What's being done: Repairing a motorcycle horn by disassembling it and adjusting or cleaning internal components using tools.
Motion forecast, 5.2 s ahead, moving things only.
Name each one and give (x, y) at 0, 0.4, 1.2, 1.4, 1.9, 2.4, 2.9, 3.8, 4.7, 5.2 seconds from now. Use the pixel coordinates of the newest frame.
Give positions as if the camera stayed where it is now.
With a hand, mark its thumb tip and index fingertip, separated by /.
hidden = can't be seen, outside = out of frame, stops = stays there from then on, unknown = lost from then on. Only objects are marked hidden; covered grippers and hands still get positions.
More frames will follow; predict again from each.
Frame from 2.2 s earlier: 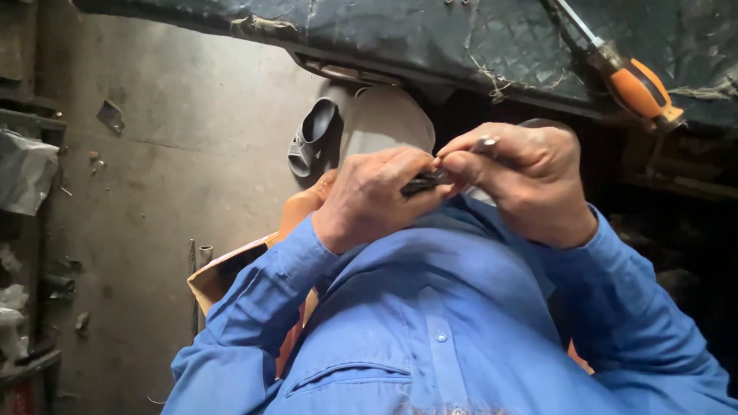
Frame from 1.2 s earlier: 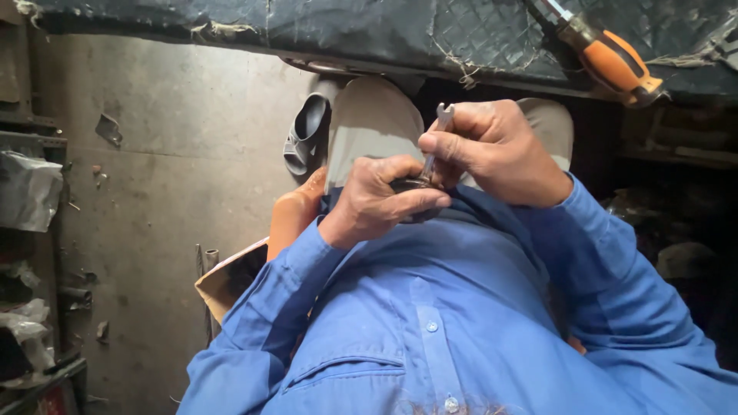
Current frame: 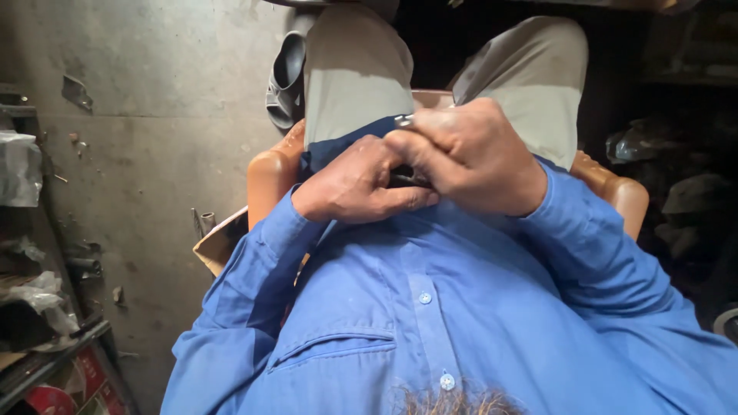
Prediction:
round black horn body: (406, 180) (398, 172) (404, 197) (403, 196) (396, 203) (393, 198) (406, 206) (255, 61) (271, 75) (279, 72)
small open-ended wrench: (405, 129) (446, 143) (484, 189) (474, 195) (461, 200) (442, 190) (432, 161) outside outside outside
long orange-handled screwdriver: outside outside outside outside outside outside outside outside (495, 154) (489, 155)
left hand: (429, 204)/(426, 182) (425, 195)/(424, 173) (424, 214)/(429, 166) (420, 215)/(428, 167) (421, 215)/(423, 188) (416, 217)/(415, 198) (410, 193)/(421, 192) (220, 3)/(251, 1) (228, 7)/(263, 14) (240, 10)/(270, 16)
right hand: (404, 131)/(407, 141) (451, 133)/(444, 149) (496, 192)/(488, 182) (487, 197)/(477, 187) (472, 211)/(456, 195) (471, 186)/(443, 190) (453, 130)/(433, 154) (620, 107)/(621, 57) (568, 227)/(563, 184) (560, 233)/(554, 188)

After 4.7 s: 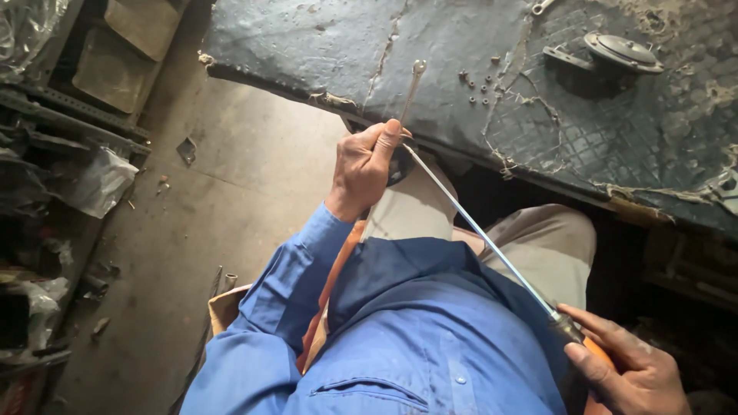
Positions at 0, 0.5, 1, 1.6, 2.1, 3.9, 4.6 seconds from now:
small open-ended wrench: (411, 95) (414, 96) (420, 101) (420, 115) (421, 117) (411, 119) (413, 122)
long orange-handled screwdriver: (519, 277) (513, 277) (513, 283) (508, 287) (506, 306) (536, 302) (534, 300)
left hand: (396, 124)/(404, 133) (399, 127)/(406, 135) (404, 134)/(407, 134) (402, 140)/(399, 157) (398, 139)/(401, 156) (432, 153)/(413, 150) (437, 153)/(418, 150)
right hand: (573, 352)/(571, 315) (565, 357)/(563, 317) (559, 356)/(567, 324) (567, 369)/(559, 338) (573, 387)/(561, 364) (589, 379)/(584, 331) (614, 388)/(608, 348)

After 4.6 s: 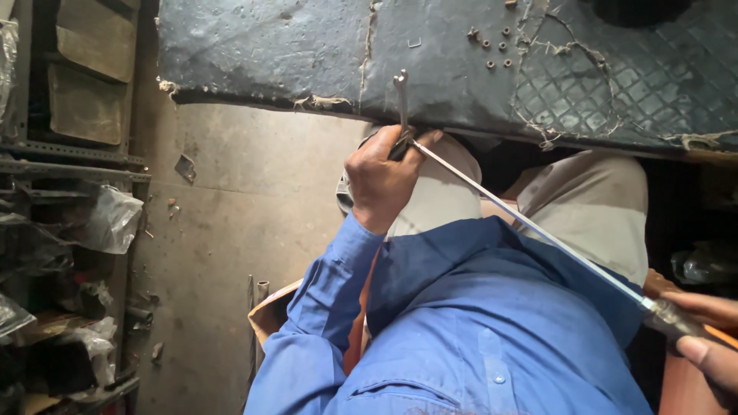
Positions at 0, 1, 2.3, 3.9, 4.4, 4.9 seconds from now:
long orange-handled screwdriver: (577, 256) (571, 284) (566, 291) (587, 282) (586, 271) (585, 257)
left hand: (436, 132)/(414, 132) (442, 133)/(419, 133) (445, 139)/(426, 132) (452, 138)/(423, 134) stops
right hand: (682, 343)/(669, 298) (670, 379)/(651, 338) (656, 384)/(637, 348) (677, 392)/(676, 340) unknown

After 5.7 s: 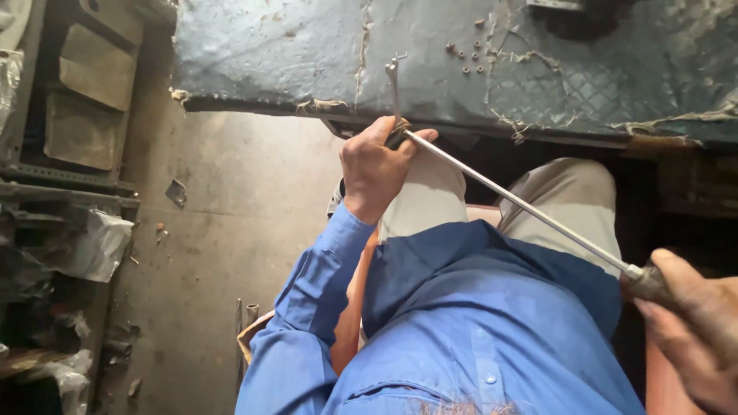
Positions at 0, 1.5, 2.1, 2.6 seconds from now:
round black horn body: (395, 138) (457, 9) hidden hidden
small open-ended wrench: (394, 92) outside outside outside
long orange-handled screwdriver: (571, 236) (684, 165) (692, 173) (732, 173)
left hand: (434, 131)/(404, 131) (508, 5)/(461, 1) outside outside/(450, 4)
right hand: (647, 311)/(657, 257) outside outside outside

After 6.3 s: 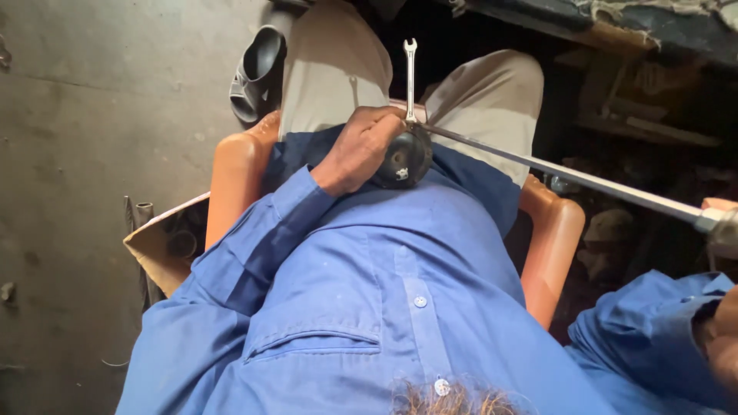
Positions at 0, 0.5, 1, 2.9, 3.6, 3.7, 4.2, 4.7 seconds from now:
small open-ended wrench: (411, 81) (403, 84) (401, 84) (408, 85) (400, 78) (397, 78) (396, 77) (408, 65)
long orange-handled screwdriver: hidden hidden (590, 185) hidden (582, 125) (578, 132) (587, 137) (660, 98)
left hand: (400, 119)/(424, 118) (398, 117)/(414, 129) (395, 119)/(401, 136) (398, 117)/(401, 137) (397, 112)/(405, 127) (392, 113)/(409, 119) (388, 109)/(413, 115) (395, 114)/(414, 120)

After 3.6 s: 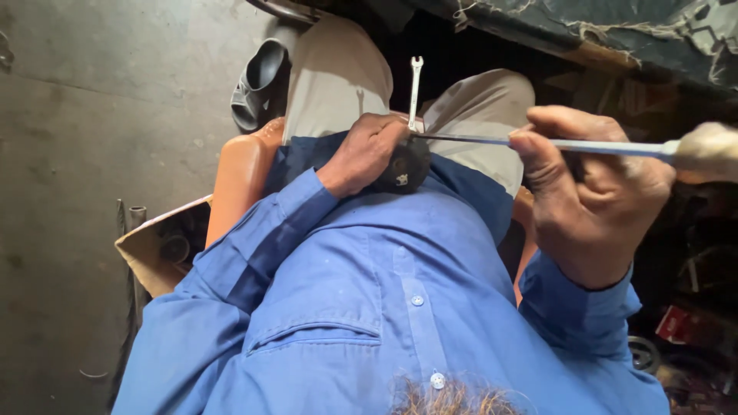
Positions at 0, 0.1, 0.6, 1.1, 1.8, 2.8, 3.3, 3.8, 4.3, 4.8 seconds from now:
round black horn body: (404, 164) (402, 163) (403, 162) (407, 167) outside outside outside outside outside outside
small open-ended wrench: (414, 93) (411, 93) (409, 92) (426, 81) outside outside outside outside outside outside
long orange-handled screwdriver: (594, 146) (592, 153) (599, 158) (662, 127) outside stops
left hand: (409, 125)/(415, 140) (405, 125)/(420, 133) (400, 122)/(423, 129) (411, 127)/(427, 133) outside outside outside outside outside outside
right hand: (518, 135)/(538, 122) (513, 136)/(539, 108) (544, 141)/(579, 94) outside/(730, 21) outside outside outside outside outside outside

